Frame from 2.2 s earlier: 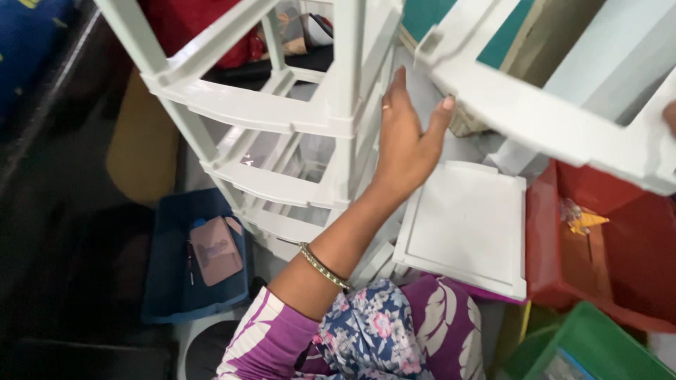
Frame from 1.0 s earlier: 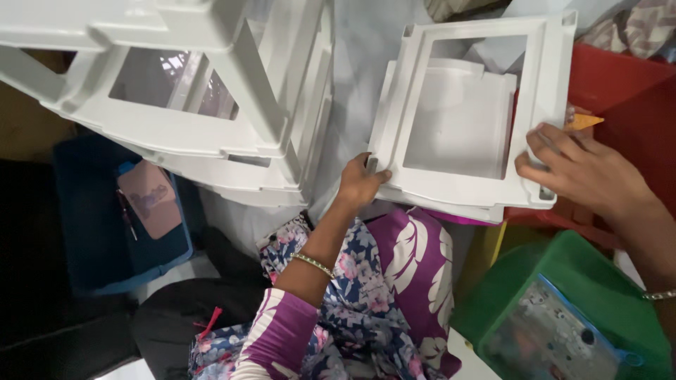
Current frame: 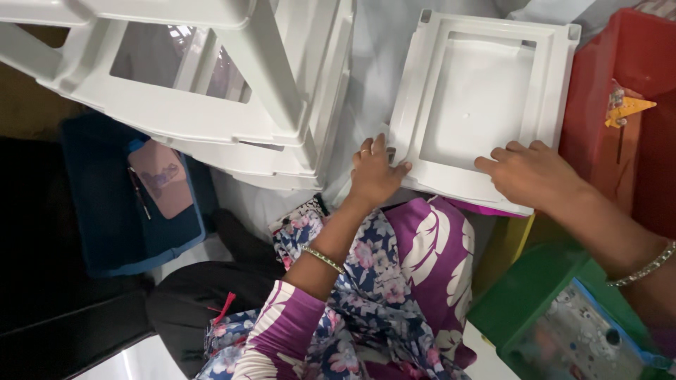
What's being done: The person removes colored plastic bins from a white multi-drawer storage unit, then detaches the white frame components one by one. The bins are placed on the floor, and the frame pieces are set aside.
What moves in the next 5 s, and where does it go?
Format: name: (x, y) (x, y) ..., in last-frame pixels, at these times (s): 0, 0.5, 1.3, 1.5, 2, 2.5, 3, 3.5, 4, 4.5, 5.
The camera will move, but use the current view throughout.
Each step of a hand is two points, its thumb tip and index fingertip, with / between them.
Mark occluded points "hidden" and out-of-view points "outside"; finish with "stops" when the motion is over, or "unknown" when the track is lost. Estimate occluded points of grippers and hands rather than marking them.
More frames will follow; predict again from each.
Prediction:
white rectangular plastic frame tier: (481, 108) (358, 174) stops
white plastic support post: outside outside outside outside outside outside outside outside outside (376, 118) (355, 176)
white multi-tier storage rack: (201, 79) (201, 79) (201, 79) (201, 79) (201, 79) (215, 33) (192, 23) (198, 20) (213, 7) (242, 23) (242, 23)
left hand: (410, 168)/(380, 133) (418, 176)/(425, 138) (291, 136)/(293, 97) (170, 72)/(123, 19) outside outside outside outside outside (354, 141)/(357, 96) (345, 199)/(343, 184)
right hand: (501, 178)/(485, 167) (424, 186)/(430, 172) (317, 136)/(317, 124) (253, 76)/(238, 69) outside outside outside outside outside (373, 143)/(364, 127) (349, 178)/(350, 174)

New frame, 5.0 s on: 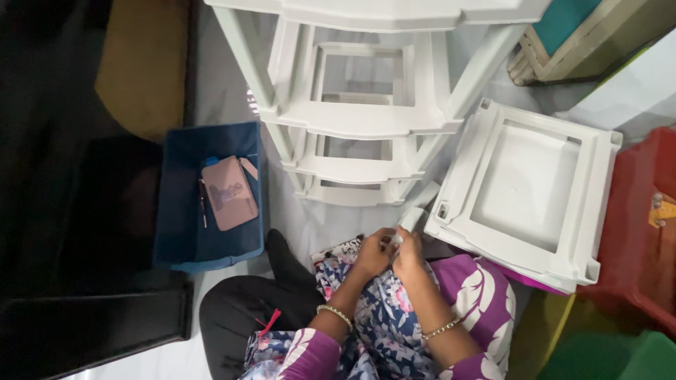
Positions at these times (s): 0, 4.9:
white multi-tier storage rack: (361, 95) (394, 57)
left hand: (395, 245)/(394, 230) outside

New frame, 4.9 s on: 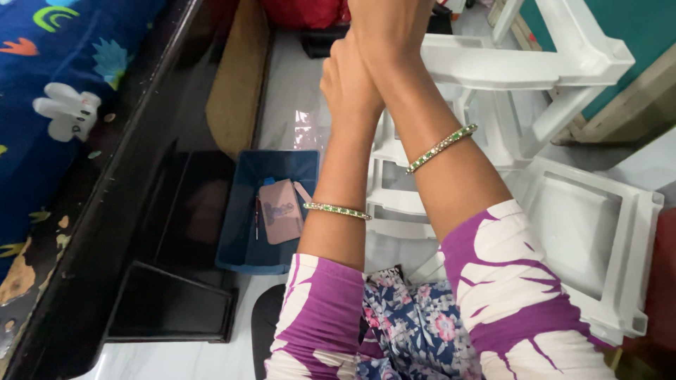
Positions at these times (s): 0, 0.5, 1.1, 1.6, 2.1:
white plastic support post: hidden hidden (520, 139) (447, 266) (431, 280)
white multi-tier storage rack: (465, 116) (468, 122) (435, 161) stops
left hand: (398, 48)/(366, 29) (401, 44)/(367, 32) (432, 208)/(434, 154) (422, 292)/(431, 258) (423, 297)/(425, 271)

